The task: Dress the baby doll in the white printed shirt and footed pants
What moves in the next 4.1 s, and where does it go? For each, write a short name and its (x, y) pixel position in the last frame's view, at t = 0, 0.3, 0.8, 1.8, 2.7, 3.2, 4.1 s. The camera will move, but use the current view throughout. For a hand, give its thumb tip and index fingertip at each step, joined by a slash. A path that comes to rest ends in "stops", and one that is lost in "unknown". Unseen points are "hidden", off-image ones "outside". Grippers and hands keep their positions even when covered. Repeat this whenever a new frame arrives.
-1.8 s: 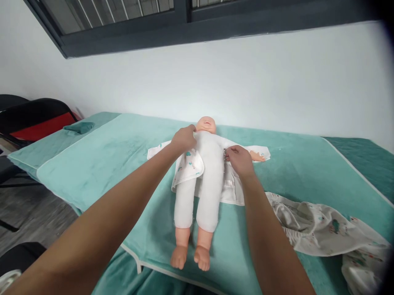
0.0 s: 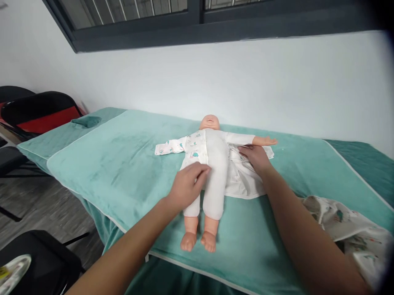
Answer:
baby doll: (212, 164) (213, 169) (211, 170) (203, 170) stops
white printed baby shirt: (198, 150) (238, 173) (228, 166) (208, 154) (205, 153) stops
left hand: (208, 172)/(212, 175) (230, 145)/(238, 136) (233, 141)/(239, 138) (210, 129)/(213, 129) (162, 140)/(164, 134) (155, 142)/(154, 135) (165, 161)/(169, 154)

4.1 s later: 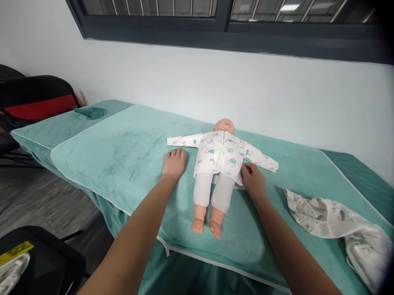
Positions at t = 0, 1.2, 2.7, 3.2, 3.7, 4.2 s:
baby doll: (217, 169) (217, 153) (220, 164) stops
white printed baby shirt: (220, 152) (219, 139) (223, 147) stops
white printed baby pants: (342, 225) (342, 225) (342, 225) (340, 232) (198, 213) (177, 222)
left hand: (181, 158)/(184, 151) (201, 142)/(205, 133) (194, 166)/(194, 171) (189, 190)/(190, 185) (181, 201)/(179, 185) (165, 181)/(170, 175)
right hand: (241, 165)/(241, 167) (238, 144)/(231, 142) (259, 199)/(261, 188) (275, 214)/(278, 218) (198, 210)/(224, 202) (177, 276)/(201, 244)

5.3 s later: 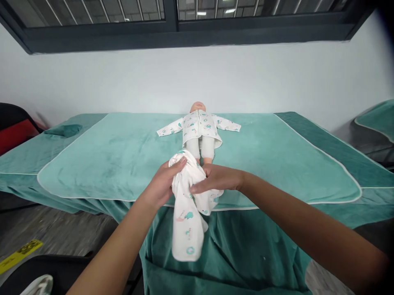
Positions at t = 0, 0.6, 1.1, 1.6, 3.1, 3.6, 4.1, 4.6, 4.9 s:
baby doll: (200, 136) (200, 136) (200, 136) (203, 133) (202, 125) (205, 124) (202, 126) stops
white printed baby pants: (190, 197) (200, 183) (203, 184) (207, 170) (214, 151) (212, 143) (207, 146) (202, 140) (202, 141)
left hand: (186, 158)/(193, 161) (198, 164)/(198, 164) unknown
right hand: (193, 190)/(188, 187) (212, 166)/(211, 167) (215, 156)/(215, 159) (223, 144)/(220, 144) (222, 130)/(218, 128) (220, 143)/(216, 134) (216, 140)/(215, 137) (197, 144)/(206, 142) (200, 129)/(208, 133)

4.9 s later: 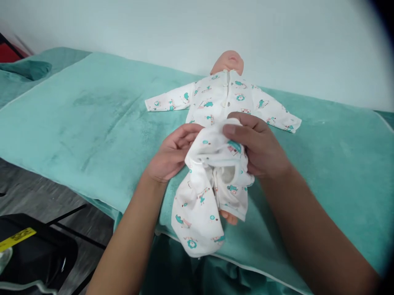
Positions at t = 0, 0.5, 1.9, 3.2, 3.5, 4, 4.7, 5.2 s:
white printed baby pants: (211, 180) (211, 179) (209, 180) (209, 173) (204, 176) (211, 173) (212, 181) (225, 207)
left hand: (203, 151)/(200, 133) (204, 147)/(196, 145) (206, 160)/(203, 142) (199, 155)/(195, 143) (196, 151)/(190, 147) (205, 159)/(205, 150) (205, 158)/(199, 150) (214, 213)/(211, 224)
right hand: (217, 131)/(233, 144) (219, 134)/(218, 133) (210, 132)/(203, 130) (203, 148)/(201, 148) (206, 183)/(201, 171) (209, 137)/(203, 139) (207, 173)/(201, 171) (214, 186)/(212, 183)

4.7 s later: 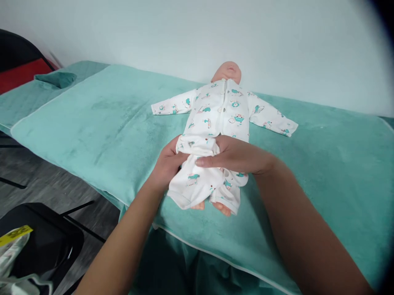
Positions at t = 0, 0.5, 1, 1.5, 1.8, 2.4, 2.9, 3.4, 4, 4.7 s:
white printed baby shirt: (222, 108) (222, 108) (222, 108) (222, 108) (222, 108) (222, 108) (222, 108) (222, 108) (222, 108) (252, 122)
white printed baby pants: (203, 174) (213, 194) (209, 203) (204, 194) (198, 187) (199, 169) (201, 173) (202, 170) (207, 167) (207, 167)
left hand: (197, 153)/(193, 147) (200, 198)/(198, 209) (193, 214)/(196, 219) (180, 195)/(189, 195) (182, 165)/(178, 164) (183, 139)/(182, 138) (178, 147)/(175, 160) (180, 159)/(175, 172) (179, 127)/(179, 127) (160, 120)/(156, 121)
right hand: (197, 165)/(194, 165) (205, 178)/(204, 176) (204, 184)/(206, 185) (195, 175)/(207, 179) (198, 180)/(197, 174) (206, 159)/(200, 160) (204, 155)/(197, 155) unknown

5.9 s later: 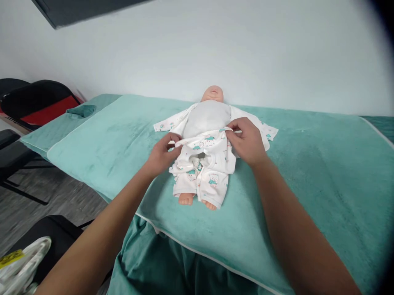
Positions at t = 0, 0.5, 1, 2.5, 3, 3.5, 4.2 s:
baby doll: (205, 136) (205, 136) (198, 136) (204, 138) (198, 141) (198, 141) (201, 135)
left hand: (183, 147)/(178, 146) (184, 129)/(179, 132) (185, 147)/(188, 139) (193, 129)/(189, 135) (183, 126)/(184, 125) (184, 122)/(182, 126) (188, 119)/(187, 120)
right hand: (228, 132)/(229, 131) (223, 127)/(229, 135) (221, 144)/(223, 139) (221, 132)/(218, 133) (224, 130)/(225, 128) (221, 128)/(226, 130) (220, 115)/(222, 117)

